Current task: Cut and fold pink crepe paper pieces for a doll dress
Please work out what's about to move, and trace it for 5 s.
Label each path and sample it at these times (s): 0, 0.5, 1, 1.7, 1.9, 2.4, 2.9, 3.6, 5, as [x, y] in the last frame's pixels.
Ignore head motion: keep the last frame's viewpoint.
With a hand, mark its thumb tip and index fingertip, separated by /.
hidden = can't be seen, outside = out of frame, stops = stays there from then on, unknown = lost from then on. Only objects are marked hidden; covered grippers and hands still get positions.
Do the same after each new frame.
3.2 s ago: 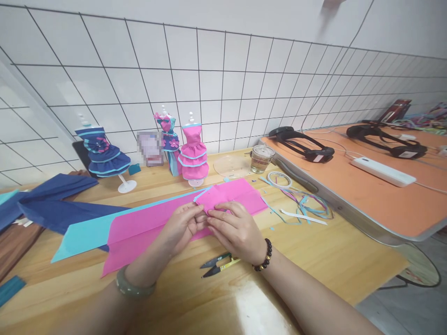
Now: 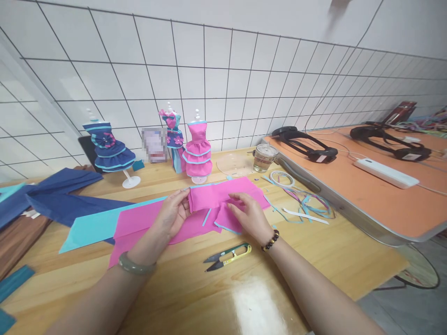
small pink piece with blue trim: [206, 197] [220, 211] [219, 208] [217, 215] [218, 215] [218, 212] [213, 223] [202, 202] [212, 215]
small pink piece with blue trim: [228, 220] [228, 220] [228, 220] [228, 220] [228, 220] [228, 220] [227, 221] [225, 222] [229, 210]
left hand: [192, 191]/[192, 192] [212, 204]/[211, 204] [208, 203]/[203, 197] [209, 203]/[206, 204] [208, 202]/[206, 202] [199, 191]/[204, 190] [212, 209]/[209, 193] [197, 196]/[194, 187] [210, 206]/[209, 212]
right hand: [229, 205]/[228, 197] [226, 207]/[229, 210] [228, 203]/[236, 209] [228, 203]/[226, 208] [229, 203]/[228, 207] [229, 201]/[228, 206] [224, 206]/[221, 210] [228, 218]/[218, 217] [227, 204]/[226, 201]

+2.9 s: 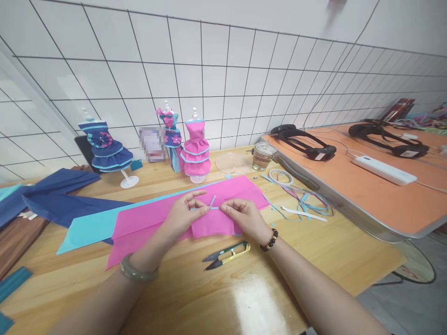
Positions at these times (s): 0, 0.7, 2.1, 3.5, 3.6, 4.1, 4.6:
small pink piece with blue trim: [212, 222] [201, 201] [211, 215] [218, 216] [218, 216] [216, 221] [208, 197]
small pink piece with blue trim: [225, 223] [223, 221] [227, 209] [230, 212] [230, 212] [222, 219] [231, 202]
left hand: [210, 208]/[207, 192] [196, 195]/[193, 186] [209, 205]/[208, 211] [211, 209]/[210, 217] [210, 209]/[210, 217] [215, 214]/[219, 217] [200, 194]/[204, 193]
right hand: [223, 205]/[220, 209] [227, 216]/[217, 216] [226, 202]/[225, 200] [234, 196]/[232, 189] [235, 193]/[232, 188] [221, 215]/[215, 214] [235, 196]/[232, 196]

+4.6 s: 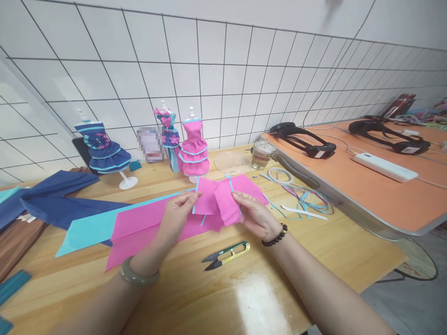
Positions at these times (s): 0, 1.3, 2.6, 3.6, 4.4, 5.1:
small pink piece with blue trim: [206, 197] [214, 196] [219, 199] [204, 209] [212, 221] [214, 224]
small pink piece with blue trim: [228, 203] [226, 195] [227, 198] [212, 208] [219, 221] [221, 224]
left hand: [198, 194]/[202, 194] [210, 204]/[210, 197] [218, 213]/[220, 197] [205, 198]/[209, 193] [218, 210]/[218, 200] [221, 214]/[221, 205]
right hand: [233, 196]/[231, 196] [235, 192]/[231, 187] [231, 198]/[232, 189] [222, 207]/[217, 206] [223, 204]/[224, 193] [224, 204]/[223, 206]

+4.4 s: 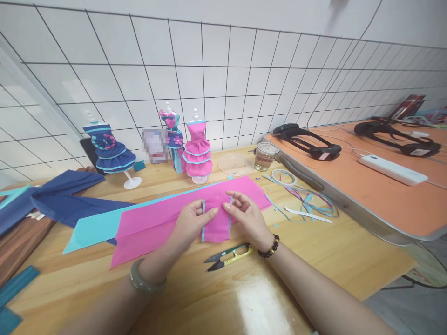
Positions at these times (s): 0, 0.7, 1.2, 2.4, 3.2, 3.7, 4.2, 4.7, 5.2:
small pink piece with blue trim: [214, 221] [217, 225] [217, 225] [220, 218] [222, 215] [221, 214] [222, 214] [225, 208] [222, 214]
small pink piece with blue trim: [222, 221] [224, 225] [224, 225] [227, 219] [229, 217] [228, 216] [228, 216] [231, 211] [228, 216]
left hand: [221, 210]/[221, 201] [223, 214]/[224, 206] [216, 204]/[222, 207] [227, 221]/[230, 214] [231, 231]/[231, 227] [231, 236]/[229, 228] [231, 237]/[230, 223] [231, 237]/[230, 229] [231, 232]/[230, 233]
right hand: [226, 205]/[226, 193] [227, 205]/[225, 207] [226, 205]/[226, 208] [227, 204]/[225, 202] [228, 203]/[227, 203] [226, 205]/[226, 204] [225, 205]/[222, 207] [231, 200]/[228, 202] [226, 205]/[225, 209]

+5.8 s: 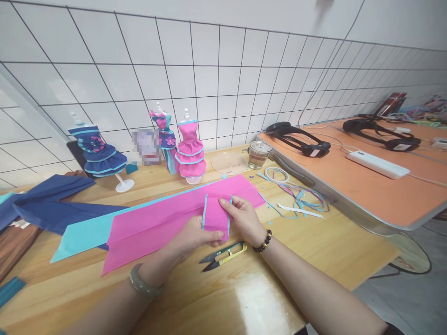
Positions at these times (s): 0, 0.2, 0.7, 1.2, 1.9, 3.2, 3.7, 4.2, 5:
small pink piece with blue trim: [215, 216] [216, 216] [217, 217] [216, 217] [210, 219] [198, 205] [178, 193] [180, 195] [184, 203]
small pink piece with blue trim: [222, 217] [223, 217] [224, 218] [223, 218] [218, 218] [218, 207] [219, 212] [219, 212] [223, 214]
left hand: [226, 234]/[226, 234] [226, 235]/[227, 235] [227, 236]/[227, 235] [228, 237]/[228, 237] [223, 225]/[223, 211] [197, 197]/[203, 206] [178, 186]/[177, 194] [183, 191]/[186, 187] [208, 218]/[205, 216]
right hand: [222, 201]/[219, 207] [222, 200]/[218, 206] [222, 201]/[220, 207] [221, 202]/[219, 205] [215, 213]/[214, 200] [221, 204]/[223, 192] [220, 269]/[215, 256] unknown

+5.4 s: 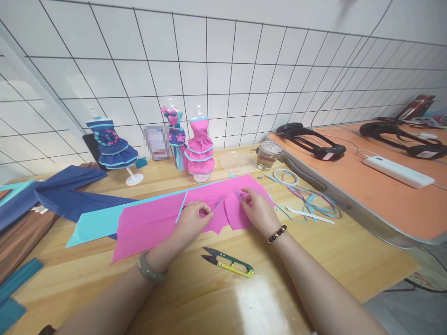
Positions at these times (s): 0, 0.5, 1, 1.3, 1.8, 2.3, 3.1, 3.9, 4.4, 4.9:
small pink piece with blue trim: [237, 210] [242, 198] stops
small pink piece with blue trim: [219, 217] [197, 185] [190, 188] [194, 190] [196, 193] [200, 198] [211, 206] [219, 228] [215, 214] [217, 211]
yellow and black thread snips: [228, 262] [228, 262] [232, 234] [234, 216] [233, 216] [229, 213] [238, 203] [236, 208] [240, 202] [239, 202]
long pink crepe paper sheet: [189, 211] [189, 211] [189, 211] [189, 211] [189, 211] [189, 211] [189, 211] [189, 211] [188, 207] [190, 202]
left hand: [214, 213]/[212, 215] [198, 193]/[194, 191] [198, 193]/[195, 189] [202, 196]/[203, 192] [205, 196]/[206, 194] [208, 201]/[209, 199] [217, 210]/[220, 203] [223, 223]/[229, 219] [217, 210]/[220, 210] [221, 214]/[220, 211]
right hand: [246, 202]/[242, 190] [219, 266]/[224, 250] unknown

